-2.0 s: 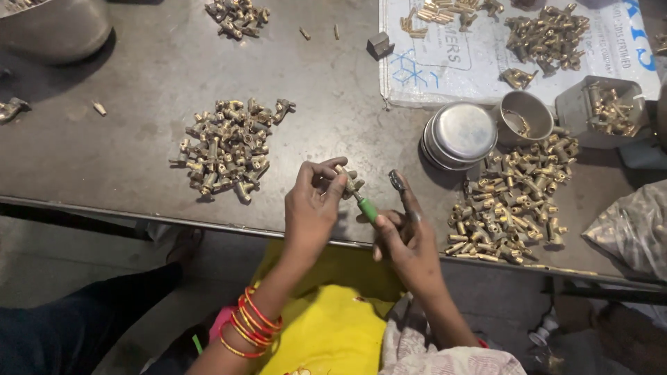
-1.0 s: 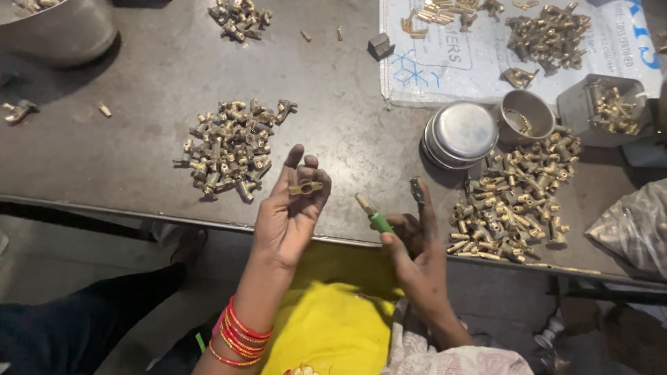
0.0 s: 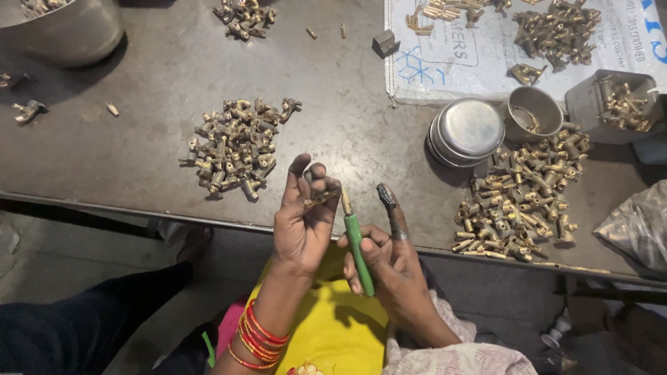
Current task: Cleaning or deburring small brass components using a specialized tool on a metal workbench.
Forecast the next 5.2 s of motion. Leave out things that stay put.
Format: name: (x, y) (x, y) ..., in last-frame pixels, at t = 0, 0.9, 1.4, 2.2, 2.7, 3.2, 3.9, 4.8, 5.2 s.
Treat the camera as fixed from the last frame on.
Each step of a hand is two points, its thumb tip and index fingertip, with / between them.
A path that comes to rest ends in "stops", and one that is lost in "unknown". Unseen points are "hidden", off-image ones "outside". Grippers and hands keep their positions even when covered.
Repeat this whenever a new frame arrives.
green-handled tool: (357, 250) (361, 265) (368, 280) (365, 247) (360, 238) (370, 229) (377, 232) (367, 226) (433, 171)
brass valve fitting: (321, 198) (349, 227) hidden hidden (317, 190) (350, 194) (350, 192) (344, 207) (404, 122)
left hand: (314, 193)/(305, 157) (365, 221)/(372, 220) (377, 230)/(383, 234) (369, 210)/(370, 207) (295, 164)/(322, 165) (341, 182)/(347, 167) (344, 189)/(350, 167) (344, 205)/(347, 187) (275, 179)/(273, 160)
right hand: (365, 241)/(346, 240) (371, 245)/(395, 177) (357, 243)/(407, 174) (383, 236)/(402, 202) (372, 251)/(390, 198) (381, 233)/(398, 185) (396, 225)/(370, 213) (375, 237)/(391, 187) (446, 180)/(444, 163)

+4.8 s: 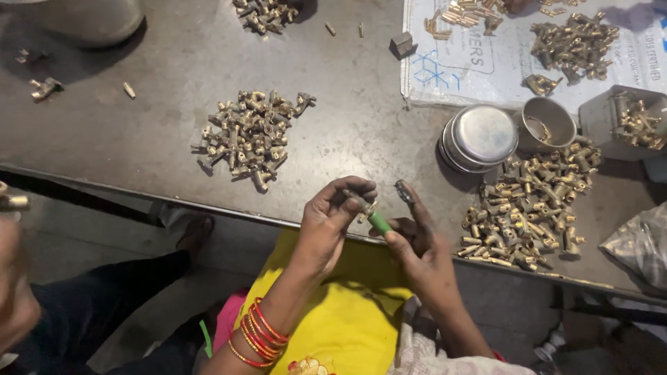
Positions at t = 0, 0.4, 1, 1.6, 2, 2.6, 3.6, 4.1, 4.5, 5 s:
green-handled tool: (380, 224) (449, 174) (378, 208) (368, 222) (380, 219) (365, 261) (369, 281) (367, 234) (367, 235) (368, 220)
brass valve fitting: (360, 203) (423, 123) hidden hidden hidden hidden hidden hidden hidden hidden
brass valve fitting: hidden hidden (325, 179) (345, 195) (328, 213) (351, 227) (359, 240) (343, 210) (322, 192) (352, 193)
left hand: (360, 202)/(363, 184) (291, 171)/(291, 153) (322, 166)/(316, 164) (347, 189)/(338, 162) (323, 213)/(336, 187) (371, 220)/(377, 223) (389, 238)/(388, 243) (370, 202)/(365, 202) (305, 162)/(331, 168) (346, 180)/(350, 164)
right hand: (388, 236)/(406, 187) (463, 183)/(460, 167) (386, 221)/(403, 176) (376, 224)/(384, 185) (384, 231)/(413, 181) (377, 239)/(403, 176) (372, 215)/(369, 184) (381, 233)/(386, 200) (376, 244)/(396, 192) (380, 230)/(401, 180)

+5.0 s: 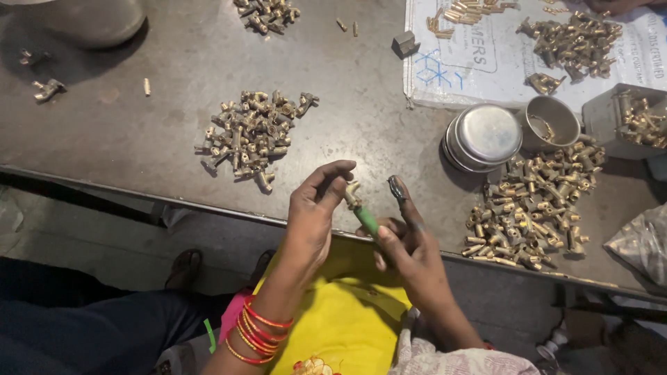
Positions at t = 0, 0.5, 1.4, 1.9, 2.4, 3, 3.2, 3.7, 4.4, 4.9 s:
green-handled tool: (368, 221) (376, 222) (377, 218) (370, 222) (442, 177) (403, 203) (395, 205) (365, 218) (368, 234) (375, 220)
brass valve fitting: (351, 194) (355, 192) (340, 186) (348, 201) (471, 73) hidden hidden hidden hidden hidden
brass valve fitting: hidden hidden hidden hidden hidden hidden (241, 165) (286, 188) (341, 198) (317, 217)
left hand: (345, 181)/(349, 165) (352, 191)/(358, 165) (335, 185)/(337, 161) (345, 201)/(348, 183) (263, 174)/(249, 159) (265, 171)/(261, 159) (239, 167)/(235, 154) (282, 182)/(276, 177) (337, 196)/(332, 171) (321, 220)/(327, 200)
right hand: (380, 230)/(400, 181) (386, 225)/(401, 179) (386, 232)/(413, 177) (381, 237)/(391, 188) (450, 190)/(489, 149) (411, 218)/(426, 177) (403, 219)/(419, 176) (376, 234)/(389, 187) (375, 228)/(374, 194) (381, 230)/(409, 181)

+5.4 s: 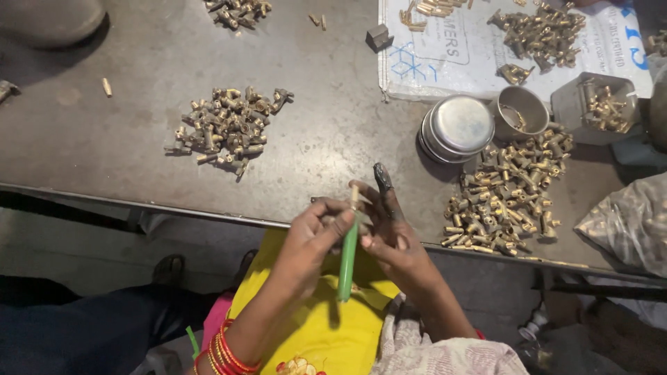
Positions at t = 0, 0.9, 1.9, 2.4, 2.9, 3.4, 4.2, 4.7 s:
green-handled tool: (348, 255) (362, 281) (353, 228) (366, 231) (368, 230) (373, 232) (411, 190) (372, 206)
brass valve fitting: (328, 220) hidden (311, 187) (342, 191) (342, 190) (298, 155) (379, 159) hidden
left hand: (349, 216)/(352, 210) (375, 231)/(378, 236) (292, 156)/(315, 161) (336, 179)/(343, 162) (339, 185)/(348, 164) (292, 155)/(292, 131) (268, 174)/(265, 157) (245, 169)/(242, 159)
right hand: (362, 243)/(369, 179) (341, 247)/(355, 186) (364, 242)/(380, 189) (374, 230)/(382, 185) (379, 225)/(377, 186) (386, 225)/(385, 178) (425, 199)/(434, 156) (379, 215)/(394, 172)

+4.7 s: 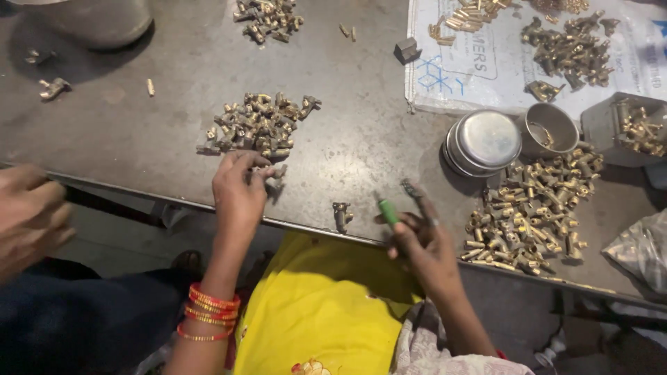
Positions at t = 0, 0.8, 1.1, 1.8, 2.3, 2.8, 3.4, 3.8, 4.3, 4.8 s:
green-handled tool: (389, 214) (364, 218) (376, 233) (364, 269) (370, 276) (371, 278) (365, 279) (368, 257) (369, 238) (370, 224)
brass valve fitting: (268, 173) (335, 203) (315, 199) (351, 232) hidden hidden hidden (350, 222) (335, 195) (356, 199)
left hand: (265, 170)/(262, 160) (342, 196)/(335, 172) (320, 206)/(317, 174) (373, 226)/(377, 225) (382, 228)/(388, 234) (384, 231)/(388, 237) (383, 233)/(384, 237) (374, 220)/(375, 217) (322, 173)/(339, 180) (351, 184)/(356, 175)
right hand: (396, 223)/(412, 181) (382, 237)/(378, 186) (385, 231)/(393, 188) (373, 243)/(400, 180) (366, 246)/(399, 186) (362, 233)/(397, 168) (364, 221)/(365, 186) (389, 225)/(409, 170) (378, 246)/(399, 195) (385, 237)/(411, 189)

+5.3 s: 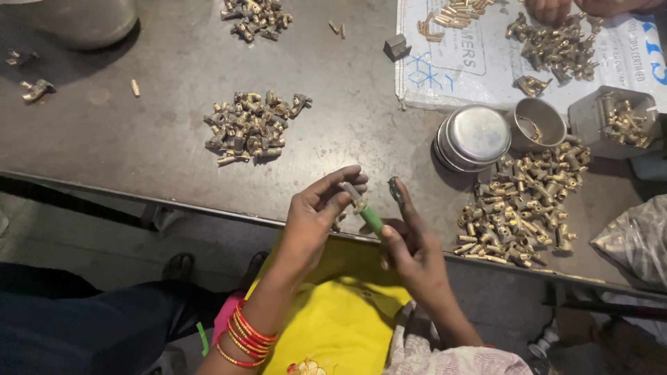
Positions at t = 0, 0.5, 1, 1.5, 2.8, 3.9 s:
green-handled tool: (372, 219) (386, 239) (378, 222) (370, 225) (378, 207) (387, 207)
brass valve fitting: (353, 196) (294, 152) (338, 188) (349, 205) hidden hidden
brass valve fitting: hidden hidden hidden hidden (330, 183) (355, 189)
left hand: (352, 194)/(357, 169) (287, 152)/(284, 132) (335, 186)/(337, 165) (344, 201)/(351, 186) (328, 184)/(331, 173) (364, 191)/(362, 170)
right hand: (384, 230)/(403, 183) (400, 231)/(387, 206) (387, 235)/(408, 184) (382, 243)/(386, 197) (387, 220)/(398, 177) (392, 217)/(402, 175)

